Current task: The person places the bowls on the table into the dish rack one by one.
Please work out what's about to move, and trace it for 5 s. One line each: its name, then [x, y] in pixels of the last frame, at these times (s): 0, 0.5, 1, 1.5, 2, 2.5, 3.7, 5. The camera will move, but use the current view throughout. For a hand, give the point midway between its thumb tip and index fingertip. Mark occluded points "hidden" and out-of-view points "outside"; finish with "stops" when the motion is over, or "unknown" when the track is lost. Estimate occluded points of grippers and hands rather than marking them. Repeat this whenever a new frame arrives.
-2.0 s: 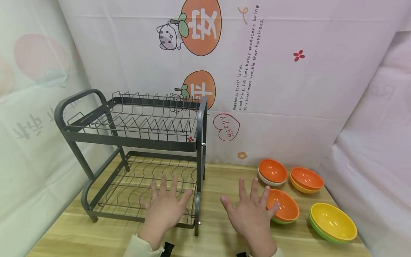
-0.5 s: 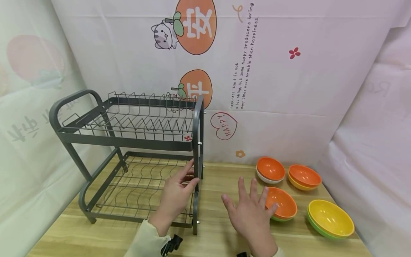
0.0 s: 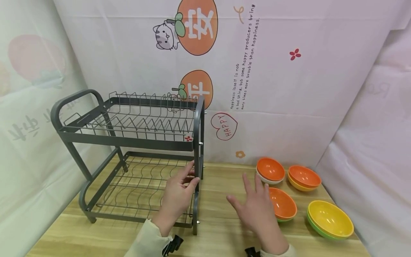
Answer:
orange bowl: [282, 203] [282, 203] [282, 203] [282, 203] [277, 202] [277, 202] [280, 203] [263, 192]
right hand: [240, 182] [282, 177] [293, 190] [291, 196] [293, 203] [295, 205] [301, 199] [283, 191]

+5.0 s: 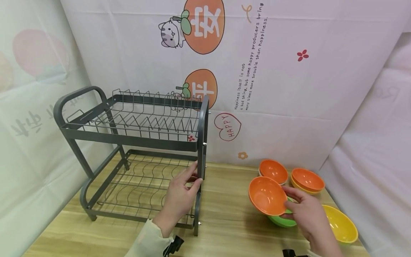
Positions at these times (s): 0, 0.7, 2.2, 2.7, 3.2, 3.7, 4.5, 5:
orange bowl: [268, 196] [262, 198] [236, 210] [233, 212] [221, 215] [183, 212] [171, 212] [161, 187]
left hand: [205, 169] [215, 189] [227, 204] [223, 203] [211, 206] [173, 203] [161, 203] [156, 179]
right hand: [287, 194] [281, 195] [255, 202] [248, 208] [242, 208] [232, 189] [200, 172] [201, 172]

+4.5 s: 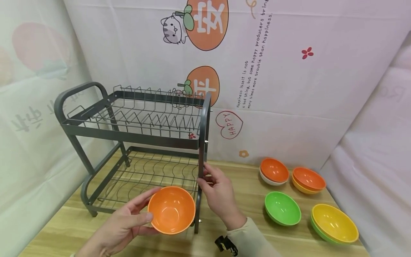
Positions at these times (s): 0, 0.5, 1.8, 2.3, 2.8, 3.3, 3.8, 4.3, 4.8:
orange bowl: [171, 210] [162, 184] [184, 164] [189, 165] stops
left hand: [161, 201] [156, 177] [191, 159] [197, 159] [196, 160] [195, 159] [195, 160] [193, 160] [196, 159]

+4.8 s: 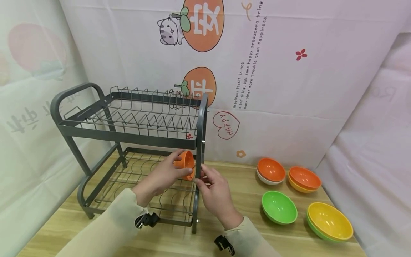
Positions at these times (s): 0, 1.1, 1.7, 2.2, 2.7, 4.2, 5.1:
small green bowl: [279, 207] [279, 207] [279, 207] [279, 207] hidden [273, 202] [267, 202]
left hand: [193, 159] [202, 165] stops
right hand: [198, 172] [243, 181] [285, 210] [294, 221] unknown

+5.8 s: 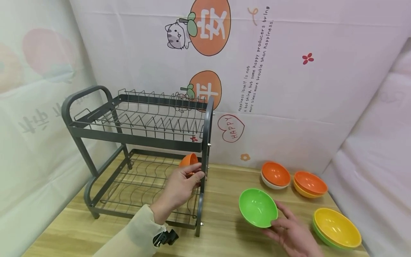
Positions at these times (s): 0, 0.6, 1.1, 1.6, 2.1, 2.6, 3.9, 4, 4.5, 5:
small green bowl: [258, 208] [251, 211] [248, 213] [246, 214] [240, 214] [238, 214] [220, 214] [219, 214] [199, 219] [185, 210]
left hand: [208, 168] [208, 168] [208, 169] [208, 169] [208, 169] [204, 177] [208, 201] [206, 201] [190, 203] [176, 196]
right hand: [276, 209] [267, 210] [266, 214] [265, 214] [257, 211] [255, 210] [237, 209] [236, 206] [231, 188] [209, 170]

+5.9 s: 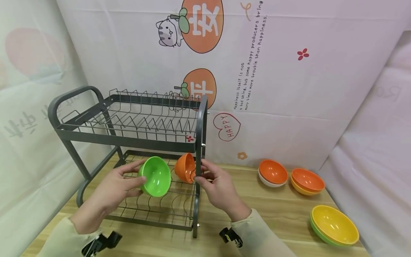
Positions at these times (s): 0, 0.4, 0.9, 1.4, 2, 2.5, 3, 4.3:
small green bowl: [155, 176] [155, 166] [159, 165] [162, 165] [166, 165] [166, 165] [166, 165] [169, 163]
left hand: [150, 169] [156, 158] [162, 157] [168, 158] [170, 159] [170, 158] [169, 158] [173, 164]

